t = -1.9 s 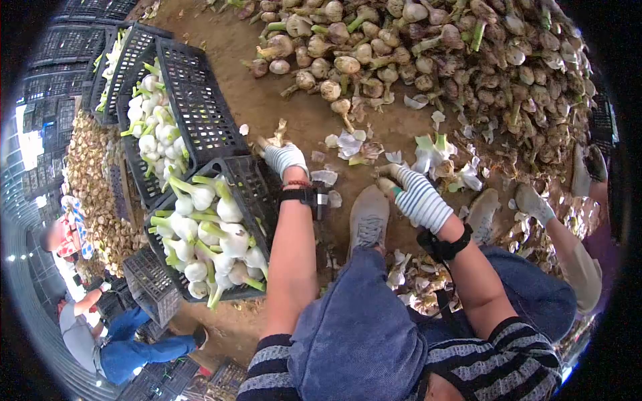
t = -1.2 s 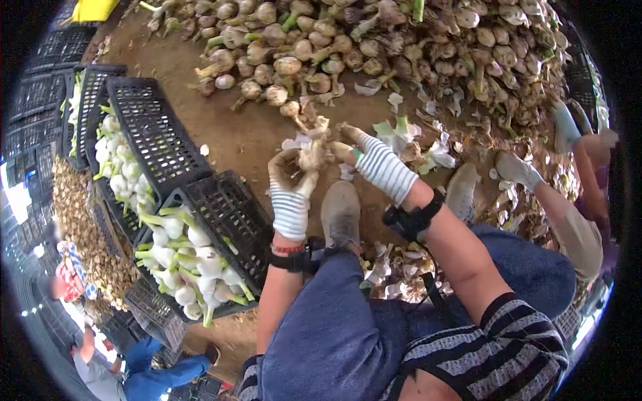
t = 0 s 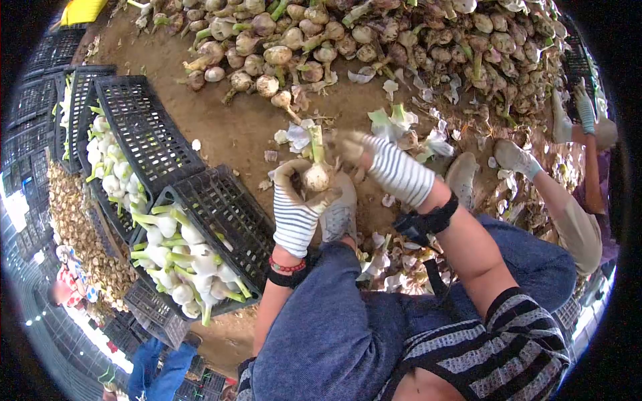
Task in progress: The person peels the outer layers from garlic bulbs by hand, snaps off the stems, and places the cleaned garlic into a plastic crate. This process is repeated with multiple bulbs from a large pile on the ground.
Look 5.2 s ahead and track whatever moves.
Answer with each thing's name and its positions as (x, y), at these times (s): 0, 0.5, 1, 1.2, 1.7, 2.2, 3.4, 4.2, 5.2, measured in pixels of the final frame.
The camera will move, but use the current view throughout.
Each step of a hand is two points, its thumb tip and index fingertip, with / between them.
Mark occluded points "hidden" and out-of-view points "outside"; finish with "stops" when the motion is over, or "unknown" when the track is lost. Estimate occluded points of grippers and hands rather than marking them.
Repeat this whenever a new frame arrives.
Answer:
garlic bulb with green stem: (317, 175) (322, 175) (313, 159) (318, 157) (317, 162) (320, 159) (280, 113) (315, 164) (275, 148)
round garlic bulb with stem: (267, 85) (267, 85) (267, 85) (267, 85) (267, 85) (267, 85) (269, 92) (317, 126) (273, 131)
left hand: (340, 193)/(303, 166) (339, 193)/(310, 163) (294, 148)/(290, 140) (311, 162)/(305, 151) (307, 179)/(303, 168) (322, 180)/(318, 169) (290, 110)/(276, 105) (334, 162)/(306, 142) (274, 126)/(272, 124)
right hand: (344, 145)/(332, 136) (334, 161)/(324, 155) (338, 166)/(327, 164) (340, 171)/(331, 167) (397, 139)/(395, 124) (346, 165)/(342, 149) (336, 159)/(330, 144) (339, 140)/(335, 128) (352, 151)/(349, 139)

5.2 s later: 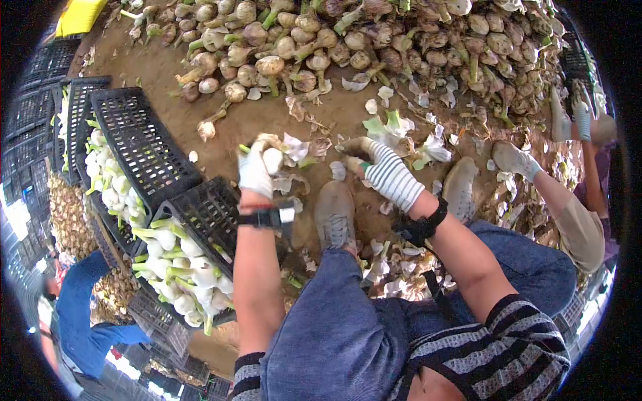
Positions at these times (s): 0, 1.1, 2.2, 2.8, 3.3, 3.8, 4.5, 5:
garlic bulb with green stem: (271, 159) (312, 197) (319, 211) (329, 215) (326, 203) (337, 206) (313, 204) (300, 208)
round garlic bulb with stem: (268, 142) (323, 170) (324, 175) (324, 175) (341, 170) (352, 176) (322, 161) (313, 176)
left hand: (269, 137)/(267, 135) (334, 184)/(312, 156) (331, 188)/(308, 163) (335, 191)/(312, 160) (327, 167)/(326, 159) (335, 179)/(331, 166) (323, 191)/(319, 179) (287, 183)/(285, 178)
right hand: (347, 162)/(344, 149) (338, 168)/(332, 153) (335, 162)/(333, 158) (347, 179)/(341, 171) (356, 170)/(351, 158) (371, 165)/(368, 164) (344, 162)/(339, 144) (387, 157)/(381, 142)

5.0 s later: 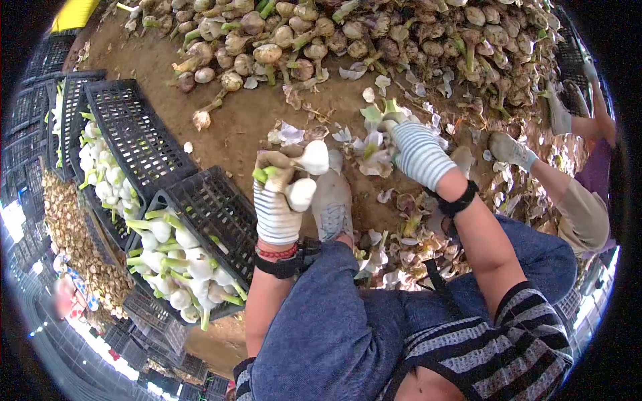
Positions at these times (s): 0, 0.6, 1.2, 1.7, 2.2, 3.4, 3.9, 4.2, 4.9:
garlic bulb with green stem: (300, 192) (285, 184) (81, 214) hidden hidden hidden hidden hidden hidden
round garlic bulb with stem: (314, 157) (292, 151) (65, 195) hidden hidden hidden hidden hidden hidden
garlic bulb with long thin stem: (202, 118) (202, 118) (202, 118) (198, 115) (340, 110) hidden outside (423, 389) (394, 379)
left hand: (287, 166)/(285, 162) (270, 163)/(270, 157) (71, 240)/(82, 205) (211, 120)/(190, 108) (361, 117)/(331, 90) unknown
right hand: (386, 143)/(380, 128) (340, 146)/(337, 143) (358, 166)/(356, 161) (373, 172)/(353, 160) (399, 141)/(388, 110) unknown

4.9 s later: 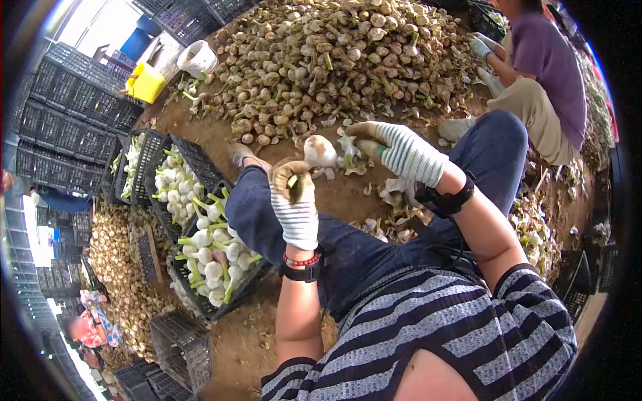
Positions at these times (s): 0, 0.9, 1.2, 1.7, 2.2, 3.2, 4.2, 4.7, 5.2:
garlic bulb with long thin stem: (319, 151) (327, 166) (338, 164) (330, 170) (349, 164) (197, 243) (167, 177) hidden hidden
left hand: (307, 174)/(306, 169) (331, 184)/(328, 177) (323, 186)/(320, 179) (329, 195)/(329, 188) (346, 188)/(350, 182) (201, 256)/(193, 253) (173, 172)/(168, 173) (164, 157)/(175, 147) (250, 93)/(229, 74)
right hand: (365, 146)/(354, 132) (346, 167)/(345, 158) (375, 145)/(378, 142) (354, 165)/(347, 153) (369, 171)/(366, 160) (375, 187)/(362, 176) (344, 181)/(338, 175) (358, 181)/(353, 173) (338, 165)/(334, 157)

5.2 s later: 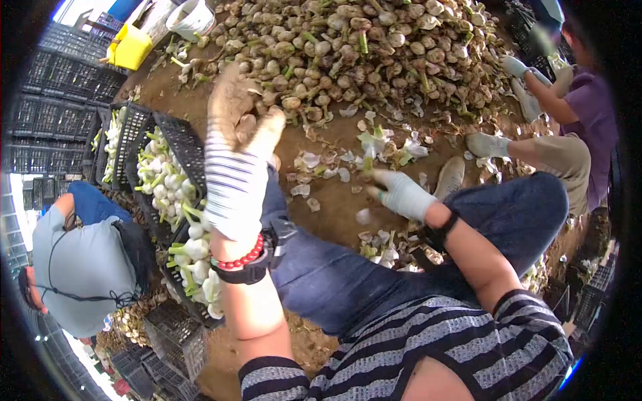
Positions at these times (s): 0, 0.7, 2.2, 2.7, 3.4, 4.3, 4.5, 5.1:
brownish garlic bulb with green stem: hidden hidden (363, 109) (412, 154) (440, 207) (423, 214) (431, 221) (436, 209)
left hand: (277, 112)/(238, 67) (233, 127)/(235, 118) (357, 118)/(354, 104) (418, 176)/(396, 131) (450, 217)/(434, 186) (417, 212)/(410, 204) (416, 221)/(409, 213) (419, 216)/(415, 204)
right hand: (371, 190)/(364, 176) (307, 145)/(306, 123) (388, 90)/(364, 71) (456, 141)/(424, 124) (463, 199)/(455, 184) (464, 194)/(457, 190) (450, 193)/(449, 177) (446, 186)/(451, 182)

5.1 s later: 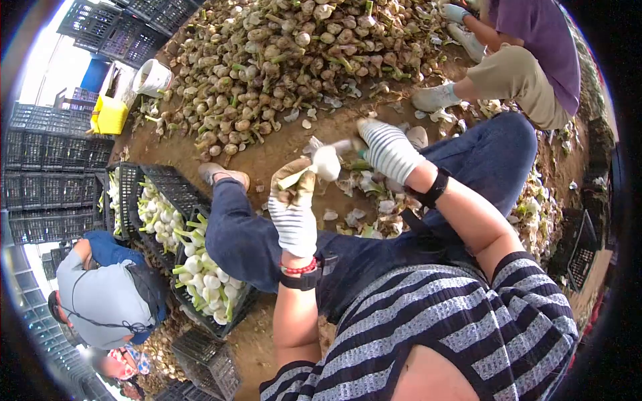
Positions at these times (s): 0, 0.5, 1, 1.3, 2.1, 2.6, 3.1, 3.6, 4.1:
brownish garlic bulb with green stem: (325, 162) (284, 134) (291, 126) (291, 138) (285, 149) (280, 154) (280, 166) (284, 164) (265, 156)
purplish garlic bulb with green stem: hidden hidden hidden (350, 59) (287, 125) (284, 134) (274, 137) (289, 137) (288, 131)
left hand: (307, 173)/(302, 164) (261, 127)/(275, 127) (253, 121)/(271, 117) (278, 121)/(285, 123) (305, 133)/(278, 114) (309, 141)/(276, 118) (252, 134)/(278, 125) (275, 133)/(282, 133) (281, 136)/(271, 130)
right hand: (357, 143)/(363, 138) (309, 139)/(298, 134) (339, 105)/(339, 97) (342, 67)/(351, 59) (303, 103)/(306, 98) (287, 116)/(290, 114) (298, 128)/(300, 129) (317, 137)/(309, 134) (318, 127)/(316, 114)

